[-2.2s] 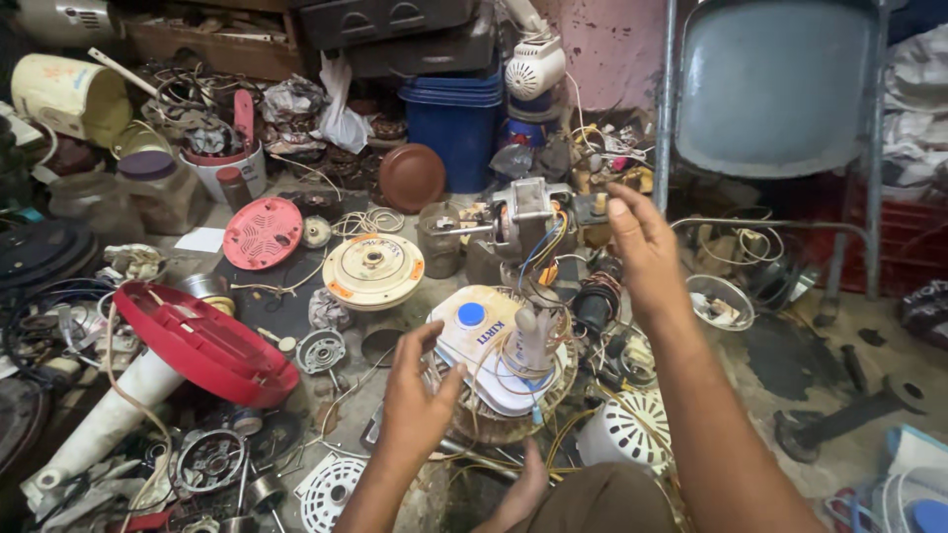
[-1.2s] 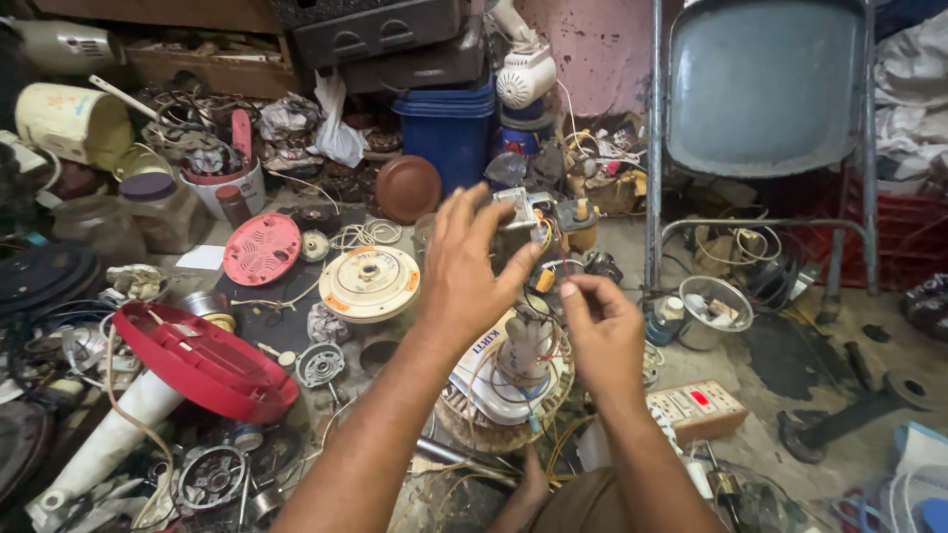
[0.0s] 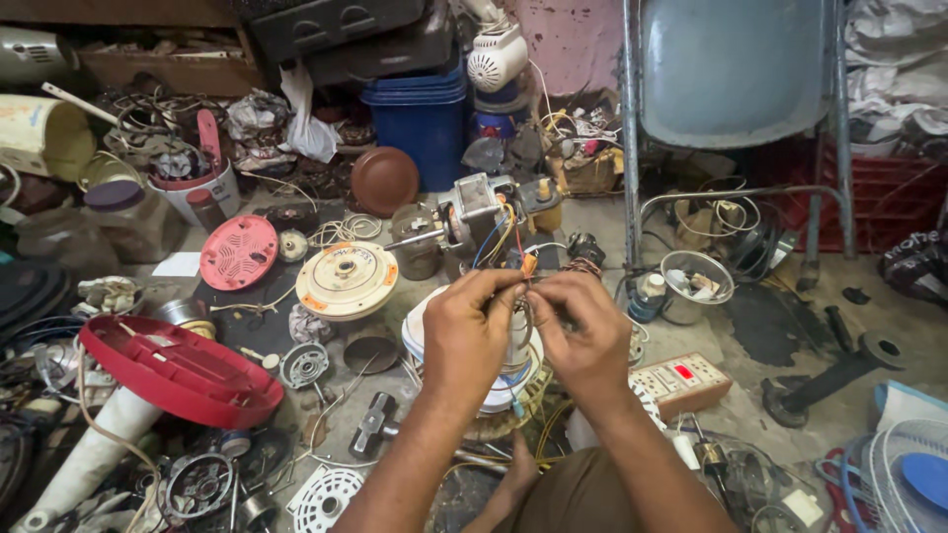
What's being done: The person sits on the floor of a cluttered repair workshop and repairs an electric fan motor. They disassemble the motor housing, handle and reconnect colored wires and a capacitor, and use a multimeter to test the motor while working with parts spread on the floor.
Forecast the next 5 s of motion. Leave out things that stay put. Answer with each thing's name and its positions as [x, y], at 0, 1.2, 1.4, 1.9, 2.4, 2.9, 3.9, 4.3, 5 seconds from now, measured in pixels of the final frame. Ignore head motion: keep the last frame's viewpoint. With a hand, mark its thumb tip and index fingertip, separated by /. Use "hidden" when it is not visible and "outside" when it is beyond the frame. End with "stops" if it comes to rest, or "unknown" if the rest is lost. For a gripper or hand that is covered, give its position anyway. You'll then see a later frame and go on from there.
colored motor wires with capacitor: [521, 256] [519, 259] [517, 260] [521, 252] [518, 243] [508, 241] [513, 251] [520, 261] [513, 261]
left hand: [518, 287]/[517, 274] [503, 300]/[516, 285] [503, 299]/[517, 283] [441, 253]/[443, 228] [491, 213]/[490, 177] [492, 216]/[493, 178] [507, 336]/[501, 329] [514, 320]/[519, 303] [505, 303]/[510, 287]
right hand: [534, 299]/[542, 290] [540, 286]/[531, 292] [533, 299]/[540, 284] [543, 273]/[555, 293] [551, 222]/[552, 212] [518, 205]/[534, 205] [539, 241]/[535, 244] [551, 279]/[548, 274] [524, 289]/[527, 283]

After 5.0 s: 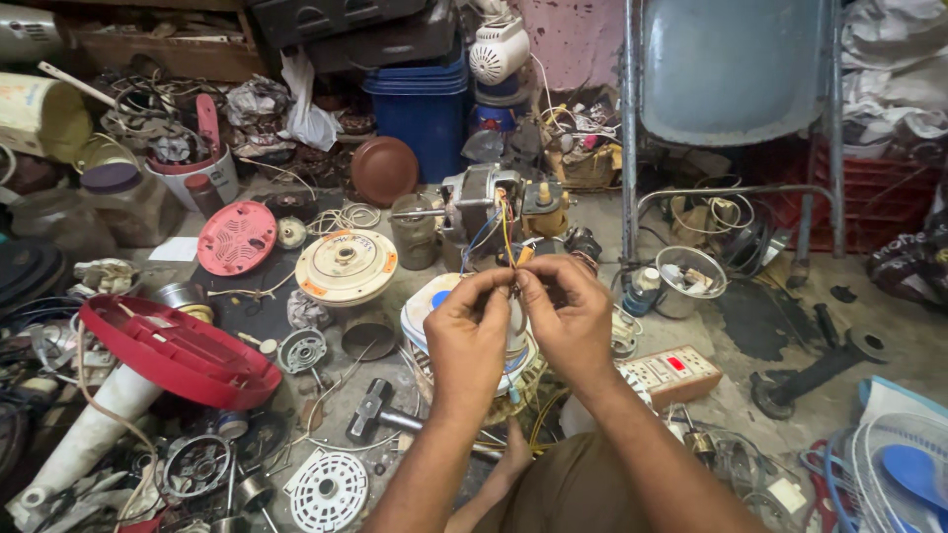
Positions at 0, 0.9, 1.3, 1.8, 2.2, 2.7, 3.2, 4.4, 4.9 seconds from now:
left hand: [504, 290]/[509, 275] [480, 277]/[470, 261] [490, 293]/[486, 278] [494, 281]/[504, 263] [500, 275]/[485, 271] [498, 279]/[488, 252] [491, 303]/[485, 273] [440, 323]/[454, 317] [451, 326]/[462, 326]
right hand: [523, 276]/[526, 271] [543, 268]/[537, 275] [541, 271]/[537, 274] [531, 272]/[525, 272] [515, 282]/[512, 275] [531, 272]/[528, 281] [537, 271]/[531, 278] [560, 260]/[562, 265] [561, 264]/[560, 270]

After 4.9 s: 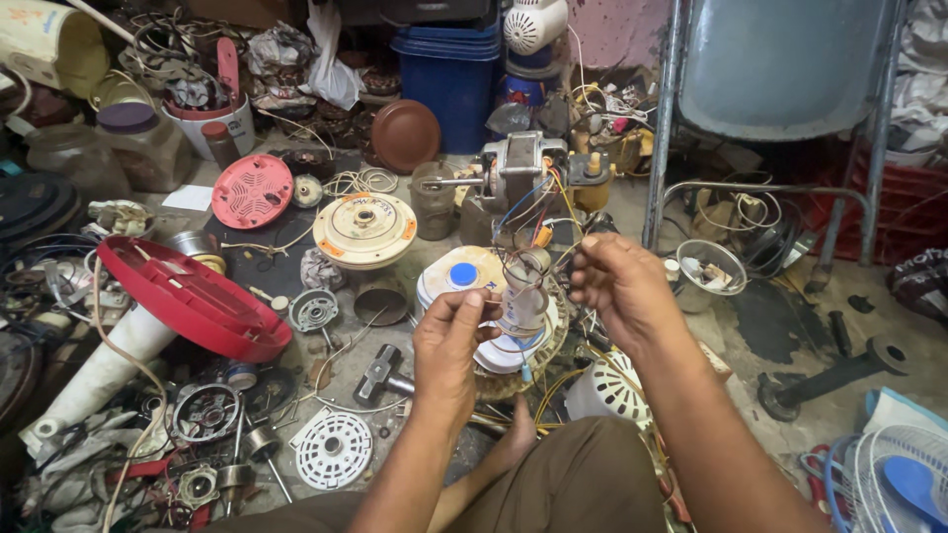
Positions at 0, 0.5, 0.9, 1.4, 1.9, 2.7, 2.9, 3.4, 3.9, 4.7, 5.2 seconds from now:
fan motor on stand: [523, 169] [523, 169] [523, 169] [523, 169] [523, 169] [523, 169] [523, 169] [523, 169] [523, 169] [485, 186] [485, 190]
colored motor wires with capacitor: [547, 234] [547, 235] [545, 235] [550, 235] [546, 235] [547, 235] [541, 231] [541, 233] [533, 242] [498, 290] [494, 309]
left hand: [473, 297]/[484, 299] [472, 287]/[480, 287] [471, 295]/[472, 285] [548, 283]/[548, 268] [536, 291]/[532, 281] [467, 308]/[468, 296] [503, 302]/[496, 288] [517, 295]/[515, 278] [506, 297]/[508, 292] [472, 312]/[471, 303] [491, 352]/[494, 337]
right hand: [591, 243]/[589, 249] [584, 247]/[571, 254] [581, 248]/[571, 253] [584, 252]/[577, 255] [576, 259]/[571, 260] [581, 252]/[577, 257] [584, 249]/[578, 253] [588, 244]/[582, 250] [558, 278]/[547, 262] [521, 265]/[522, 218] [514, 329]/[500, 310]

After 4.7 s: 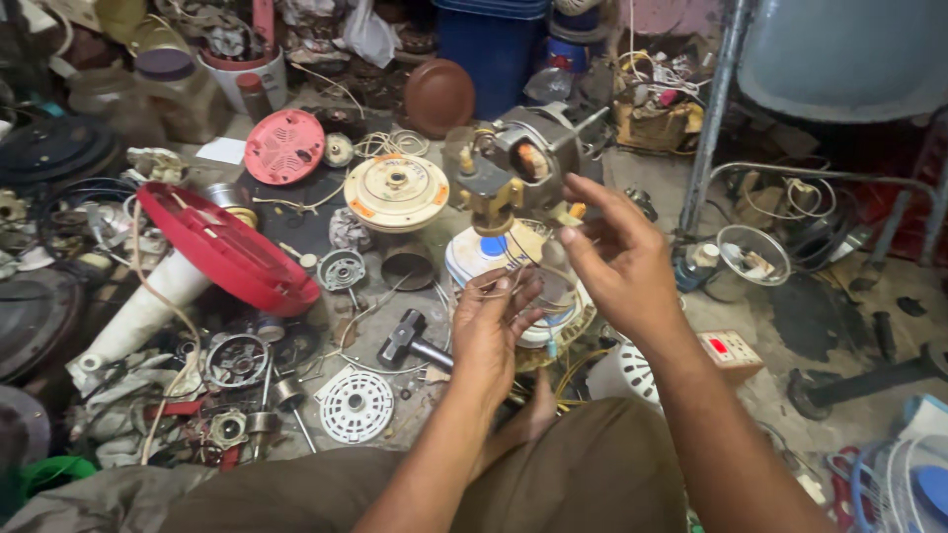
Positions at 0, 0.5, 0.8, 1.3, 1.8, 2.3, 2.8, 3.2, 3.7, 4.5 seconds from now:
fan motor on stand: [533, 152] [531, 157] [531, 157] [531, 157] [531, 157] [531, 157] [531, 157] [531, 157] [532, 148] [570, 146]
colored motor wires with capacitor: [533, 264] [531, 282] [532, 290] [557, 288] [555, 295] [561, 290] [561, 284] [563, 282] [551, 252] [535, 209]
left hand: [505, 284]/[504, 274] [525, 325]/[529, 310] [525, 340]/[535, 318] [546, 277]/[552, 298] [542, 282]/[552, 292] [542, 300]/[548, 287] [525, 297]/[528, 279] [552, 311]/[569, 282] [542, 318]/[541, 316] [534, 279]/[546, 263]
right hand: [564, 238]/[570, 189] [549, 304]/[537, 283] [542, 305]/[531, 303] [575, 304]/[549, 305] [580, 308]/[566, 312] [588, 296]/[583, 296] [621, 307]/[627, 309] [577, 301]/[587, 293] [453, 210]/[458, 161] [635, 198]/[627, 169]

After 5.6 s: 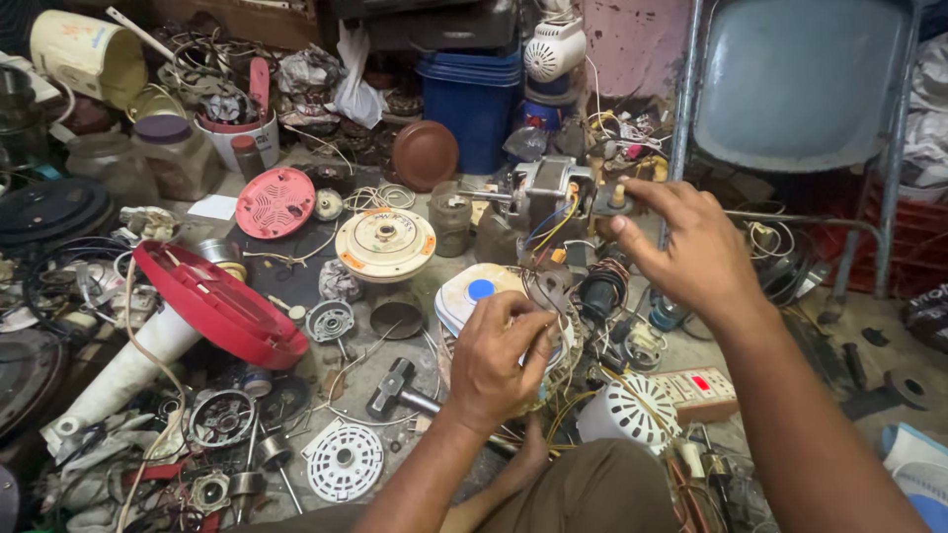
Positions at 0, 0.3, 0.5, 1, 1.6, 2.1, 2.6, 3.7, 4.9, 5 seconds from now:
colored motor wires with capacitor: [554, 249] [562, 237] [565, 232] [562, 230] [571, 226] [585, 222] [575, 231] stops
left hand: [549, 332]/[549, 313] [553, 305]/[552, 291] [547, 286]/[546, 274] [544, 285]/[553, 267] [544, 285]/[551, 268] [559, 267]/[555, 259] [549, 259]/[548, 252] [550, 265]/[555, 256] stops
right hand: [619, 227]/[631, 184] [624, 204]/[629, 170] [624, 199]/[631, 173] [581, 196]/[591, 216] [598, 183]/[599, 203] [613, 228]/[605, 228] [578, 262]/[583, 250] [577, 258]/[575, 261] [580, 247]/[576, 260] [579, 244]/[577, 264]

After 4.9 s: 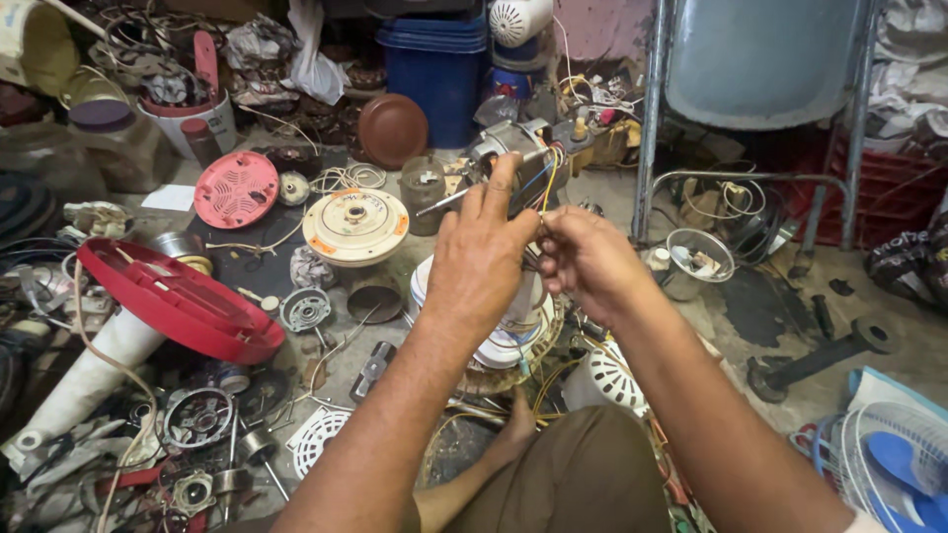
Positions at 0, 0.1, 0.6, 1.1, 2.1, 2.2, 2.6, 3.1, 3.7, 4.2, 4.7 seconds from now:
fan motor on stand: [512, 157] [515, 157] [515, 157] [514, 156] [517, 155] [518, 153] [516, 153] [533, 150] [517, 158] stops
colored motor wires with capacitor: [547, 195] [550, 192] [553, 188] [552, 194] [554, 204] [555, 206] [545, 202] [566, 191] [551, 212] stops
left hand: [519, 240]/[529, 225] [520, 239]/[530, 223] [521, 240]/[527, 228] [530, 236]/[532, 225] [491, 226]/[502, 194] [489, 226]/[502, 190] [481, 226]/[516, 168] [557, 173]/[545, 137] [529, 324]/[569, 296] [558, 259]/[557, 237] [549, 258]/[552, 233]
right hand: [554, 215]/[551, 229] [553, 213]/[552, 233] [556, 205]/[559, 224] [552, 220]/[554, 220] [597, 209]/[580, 228] [592, 203]/[577, 210] [544, 194]/[550, 200] [592, 205]/[589, 199] [585, 225]/[595, 238] [584, 240]/[581, 238] [574, 245]/[577, 247]

